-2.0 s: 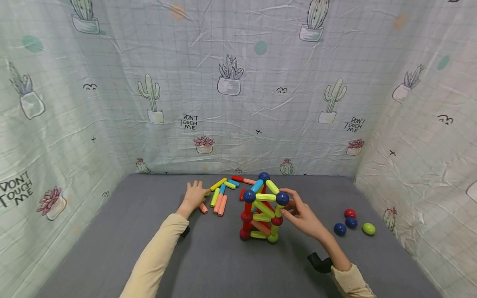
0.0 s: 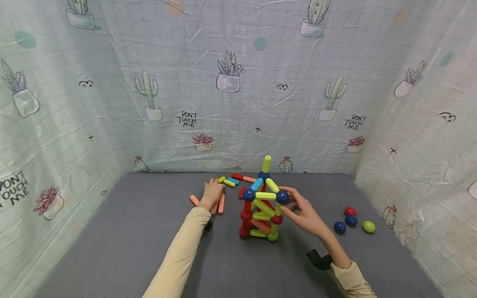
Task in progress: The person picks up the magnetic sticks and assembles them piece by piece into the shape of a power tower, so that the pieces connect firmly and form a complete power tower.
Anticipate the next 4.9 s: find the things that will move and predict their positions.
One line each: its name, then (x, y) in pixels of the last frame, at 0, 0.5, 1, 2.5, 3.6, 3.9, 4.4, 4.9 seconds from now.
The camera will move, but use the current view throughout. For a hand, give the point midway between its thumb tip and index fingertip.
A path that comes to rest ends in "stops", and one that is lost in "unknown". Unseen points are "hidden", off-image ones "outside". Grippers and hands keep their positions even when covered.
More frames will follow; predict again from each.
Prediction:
magnetic stick and ball tower: (262, 209) (262, 209) (262, 209) (261, 210) (223, 212) (222, 213) (228, 212) (233, 209)
short lime green stick: (267, 164) (267, 164) (267, 164) (266, 163) (214, 166) (211, 167) (216, 165) (220, 164)
short light blue stick: hidden (221, 187) (223, 186) (250, 180) (207, 190) (206, 191) (215, 189) (226, 188)
short red stick: (242, 193) (242, 193) (242, 193) (242, 193) hidden hidden hidden (257, 179)
left hand: (222, 191) (217, 189) (219, 186) (245, 210) (207, 225) (206, 227) (215, 225) (225, 223)
right hand: (278, 199) (278, 199) (277, 199) (281, 203) (239, 204) (244, 191) (239, 193) (251, 182)

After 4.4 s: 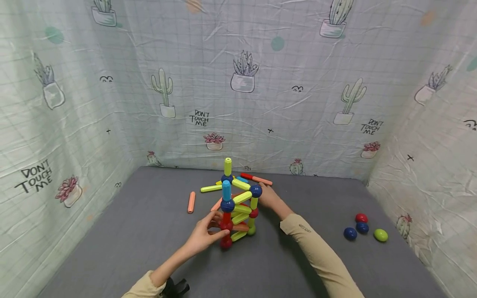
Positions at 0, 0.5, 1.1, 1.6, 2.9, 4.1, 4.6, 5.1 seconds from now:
magnetic stick and ball tower: (239, 214) (244, 211) (254, 210) stops
short lime green stick: (228, 166) (232, 165) (241, 170) stops
short light blue stick: (227, 190) (238, 189) (264, 190) stops
short red stick: hidden (268, 181) (272, 168) stops
dark blue ball: (350, 234) (350, 234) (350, 234) (350, 234) (284, 152) (277, 155) stops
red ball: (361, 219) (361, 219) (361, 219) (361, 219) hidden (359, 219) (353, 215) (300, 158)
left hand: (225, 226) (235, 224) (254, 229) (239, 212) (241, 174) stops
right hand: (249, 193) (262, 184) (268, 167) (310, 184) (284, 157) (359, 215) (350, 213) (300, 163)

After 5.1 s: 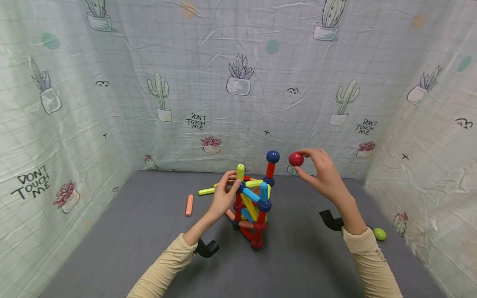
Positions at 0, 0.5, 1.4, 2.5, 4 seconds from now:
red ball: (296, 159) (246, 156) (244, 160) stops
lime green ball: (380, 234) (380, 234) hidden (378, 233) (268, 179)
dark blue ball: (362, 229) (362, 229) (362, 229) (366, 230) (349, 223)
right hand: (296, 163) (244, 159) (343, 199) (379, 234) (268, 181)

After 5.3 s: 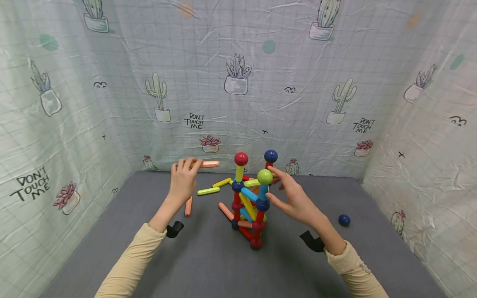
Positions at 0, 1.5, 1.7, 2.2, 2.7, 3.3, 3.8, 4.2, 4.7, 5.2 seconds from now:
magnetic stick and ball tower: (250, 212) (250, 212) (250, 212) (253, 211) (251, 207) (242, 204) stops
short light blue stick: (263, 192) (263, 192) (263, 192) (261, 191) (237, 182) (226, 172) (226, 172) (229, 171) stops
short red stick: (268, 166) (268, 166) (268, 166) (269, 167) (271, 179) (257, 184) stops
dark blue ball: (271, 156) (271, 156) (271, 156) (271, 156) (274, 165) (259, 170) stops
red ball: (241, 159) (241, 159) (241, 159) (244, 157) (254, 152) (256, 154) (256, 153) stops
lime green ball: (265, 177) (265, 177) (265, 177) (262, 177) (238, 168) (227, 158) stops
long salmon orange stick: (209, 164) (253, 181) (252, 180) (250, 179) (247, 171) (241, 168) stops
long salmon orange stick: (226, 211) (226, 211) (226, 211) (226, 211) (226, 211) (226, 211) (259, 206) (261, 206) (278, 168) (275, 160)
left hand: (196, 167) (244, 178) (250, 198) (256, 203) (233, 196) (224, 189) (224, 189) (225, 189) (226, 189) (223, 183)
right hand: (266, 183) (269, 183) (275, 175) (269, 177) (271, 189) (264, 199) (260, 206) (263, 203) (274, 173) (271, 162)

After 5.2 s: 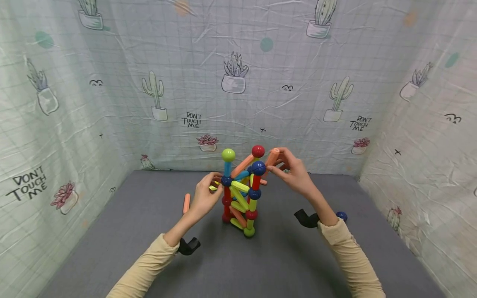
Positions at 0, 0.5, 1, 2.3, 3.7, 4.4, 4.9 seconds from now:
long salmon orange stick: (272, 159) (262, 161) (261, 160) (255, 160) stops
long salmon orange stick: (263, 182) (263, 182) hidden hidden hidden (268, 188) (274, 189)
right hand: (269, 160) (261, 166) (257, 167) (253, 165) (259, 186) (272, 191) (273, 190)

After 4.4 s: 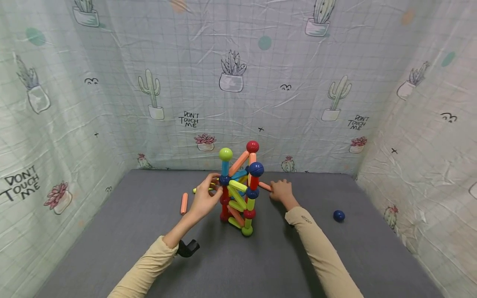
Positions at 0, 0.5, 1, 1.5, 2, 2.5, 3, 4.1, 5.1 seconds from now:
long salmon orange stick: (265, 187) (271, 188) (278, 190) (272, 199) (274, 167) (224, 178) (228, 173) (228, 170) (232, 166)
short red stick: hidden (262, 187) (266, 190) (268, 193) stops
left hand: (220, 183) (221, 183) (221, 183) (220, 183) (221, 182) (221, 179) (219, 165) (221, 157) (219, 154)
right hand: (269, 190) (271, 189) (278, 188) (273, 195) (278, 163) (228, 177) (228, 177) (229, 172) (230, 170)

